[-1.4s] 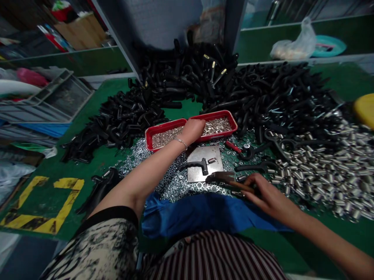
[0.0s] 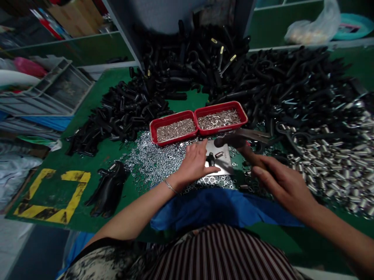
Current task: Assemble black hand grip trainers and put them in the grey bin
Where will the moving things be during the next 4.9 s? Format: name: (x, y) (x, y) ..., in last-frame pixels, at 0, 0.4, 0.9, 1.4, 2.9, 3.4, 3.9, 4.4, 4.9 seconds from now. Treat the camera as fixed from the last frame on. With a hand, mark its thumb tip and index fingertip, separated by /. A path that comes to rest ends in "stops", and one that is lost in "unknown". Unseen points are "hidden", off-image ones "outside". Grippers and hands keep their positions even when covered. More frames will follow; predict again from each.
wooden-handled claw hammer: (254, 159) (249, 153) (260, 147) stops
short black grip lever: (210, 159) (210, 160) (204, 161) (217, 157) (219, 171) (220, 175) (222, 193) (222, 198) (210, 166)
hooked black grip handle with yellow label: (176, 96) (176, 96) (179, 95) (181, 78) (211, 149) (213, 156) (221, 165) (227, 165) (201, 160)
silver coil spring: (219, 155) (219, 155) (220, 161) (236, 156) (218, 150) (226, 154) (240, 165) (242, 167) (218, 153)
left hand: (219, 168)/(211, 142) (218, 172)/(211, 142) (173, 102)/(176, 96) (181, 84)/(179, 76) (213, 149)/(214, 152) (219, 166)/(215, 155) (231, 183)/(227, 166) (233, 182)/(225, 166) (206, 125)/(205, 128)
right hand: (252, 171)/(246, 159) (252, 160)/(248, 159) (222, 161)/(220, 162) (234, 158)/(234, 154) (220, 149)/(225, 156) (219, 160)/(215, 166) (229, 173)/(227, 176) (229, 171)/(227, 175) (227, 120)/(226, 121)

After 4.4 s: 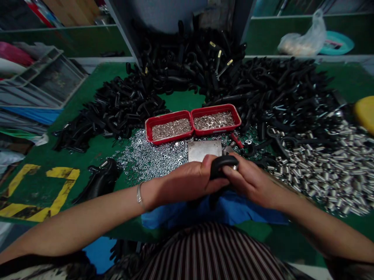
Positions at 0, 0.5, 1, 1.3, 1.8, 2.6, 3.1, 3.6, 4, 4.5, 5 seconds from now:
wooden-handled claw hammer: (250, 147) (250, 147) (250, 147) (250, 147) hidden hidden hidden hidden hidden (249, 153) (274, 158)
short black grip lever: (214, 196) (204, 165) (204, 165) (204, 165) (204, 164) (213, 162) (214, 163) (214, 162) (214, 162) (214, 163) (207, 158)
hooked black grip handle with yellow label: (220, 164) (196, 159) (196, 159) (196, 159) (208, 149) (209, 148) (205, 150) (205, 149) (205, 150) (206, 150) (211, 150)
silver coil spring: (234, 166) (213, 152) (213, 152) (213, 152) (213, 152) (214, 152) (213, 153) (214, 152) (213, 153) (214, 154) hidden
left hand: (224, 180)/(218, 165) (201, 125)/(200, 128) (203, 122)/(202, 125) (203, 119)/(203, 122) (207, 151)/(205, 153) (211, 159)/(208, 157) (207, 165)/(208, 161) (206, 165)/(208, 160) (206, 165)/(208, 160) (205, 166)/(207, 162) (205, 159)/(209, 140)
right hand: (221, 169)/(220, 173) (222, 121)/(221, 121) (208, 119)/(205, 118) (209, 115)/(207, 116) (223, 140)/(219, 140) (216, 144)/(217, 146) (215, 145)/(217, 147) (215, 144)/(217, 147) (220, 149)/(221, 145) (250, 155)/(249, 158) (269, 145)/(265, 152)

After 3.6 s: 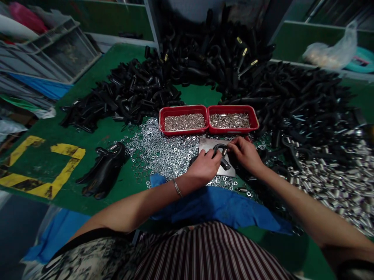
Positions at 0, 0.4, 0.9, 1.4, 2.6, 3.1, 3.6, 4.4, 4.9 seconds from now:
wooden-handled claw hammer: hidden hidden (271, 159) (296, 168) (301, 170) stops
red-handled awl: (253, 145) (253, 145) (253, 145) (253, 145) (243, 138) (238, 141) (245, 131) (238, 140) (223, 146)
short black grip lever: (223, 163) (223, 162) (223, 163) (220, 157) (213, 159) (213, 158) (215, 157) (214, 158) (213, 160)
hooked black grip handle with yellow label: (217, 148) (216, 148) (218, 149) (226, 149) (224, 165) (223, 166) (224, 164) (224, 165) (222, 169)
silver coil spring: (224, 152) (224, 153) (225, 154) hidden (218, 146) (217, 146) (219, 145) (218, 145) (215, 146)
left hand: (219, 164)/(219, 159) (218, 164)/(219, 160) (217, 165)/(218, 161) (220, 158)/(227, 139) (218, 162)/(216, 147) stops
right hand: (230, 144)/(231, 148) (235, 150)/(236, 146) (268, 161)/(266, 164) (290, 154)/(282, 160) (237, 136)/(238, 136) (227, 142)/(232, 137) (239, 130)/(231, 130) (228, 140)/(233, 135) (217, 145)/(219, 138)

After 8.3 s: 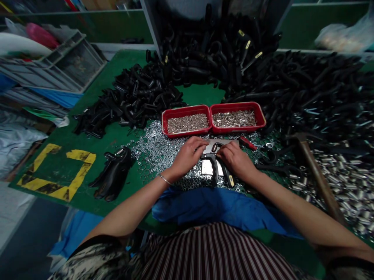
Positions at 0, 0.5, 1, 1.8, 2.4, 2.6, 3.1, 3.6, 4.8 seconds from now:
wooden-handled claw hammer: (317, 173) (317, 173) (286, 170) (246, 167) (267, 162) (266, 160) (269, 157) (269, 157) (249, 158)
left hand: (205, 145)/(210, 145) (184, 119)/(185, 119) (185, 118)/(186, 117) (194, 127)/(193, 124) (220, 140)/(224, 139) (220, 141)/(219, 139) (222, 141)/(221, 142) (223, 145)/(222, 145) (227, 171)/(211, 166)
right hand: (217, 156)/(218, 156) (265, 155)/(261, 148) unknown

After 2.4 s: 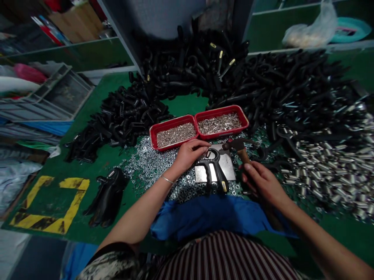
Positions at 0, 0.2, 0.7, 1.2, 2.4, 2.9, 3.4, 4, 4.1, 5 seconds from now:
wooden-handled claw hammer: (248, 164) (247, 163) (249, 160) (248, 160) (229, 163) (245, 182) (261, 201) (276, 206) stops
short black grip lever: (208, 172) (208, 172) (208, 172) (208, 172) (206, 167) (153, 175) hidden hidden hidden hidden
hooked black grip handle with yellow label: (220, 173) (220, 173) (220, 173) (220, 173) (217, 174) (160, 188) hidden hidden hidden hidden
left hand: (207, 147)/(210, 146) (207, 148)/(206, 146) (210, 147)/(210, 148) (212, 151)/(211, 151) (219, 176)/(204, 173) (151, 184)/(149, 184) (124, 182)/(131, 172) (153, 175)/(154, 169) (150, 176)/(150, 170) (149, 159)/(152, 154)
right hand: (244, 165)/(241, 169) (243, 165)/(240, 167) (243, 164)/(237, 166) (241, 164)/(237, 166) (234, 166)/(235, 167) unknown

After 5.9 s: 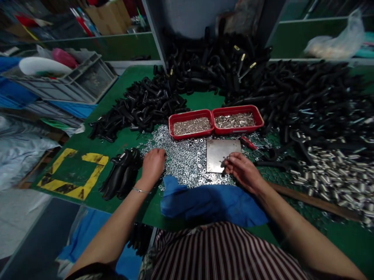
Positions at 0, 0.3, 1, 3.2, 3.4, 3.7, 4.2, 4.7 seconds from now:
short black grip lever: hidden hidden hidden (213, 147) (217, 150) (225, 168) (218, 147) (228, 150)
silver coil spring: (227, 159) (223, 162) (225, 165) (234, 150) (234, 152) (227, 161) (214, 134) (224, 139)
left hand: (164, 157)/(164, 155) (165, 154)/(166, 152) (166, 154)/(167, 152) (222, 151)/(218, 143) (225, 150)/(219, 144) (233, 166)/(229, 169) (222, 136)/(220, 141) (229, 141)/(226, 145)
right hand: (230, 158)/(231, 156) (227, 160)/(227, 159) (227, 164)/(226, 161) (233, 150)/(235, 148) (233, 151)/(235, 149) (231, 157)/(228, 157) (255, 161)/(255, 166) (233, 148)/(232, 147)

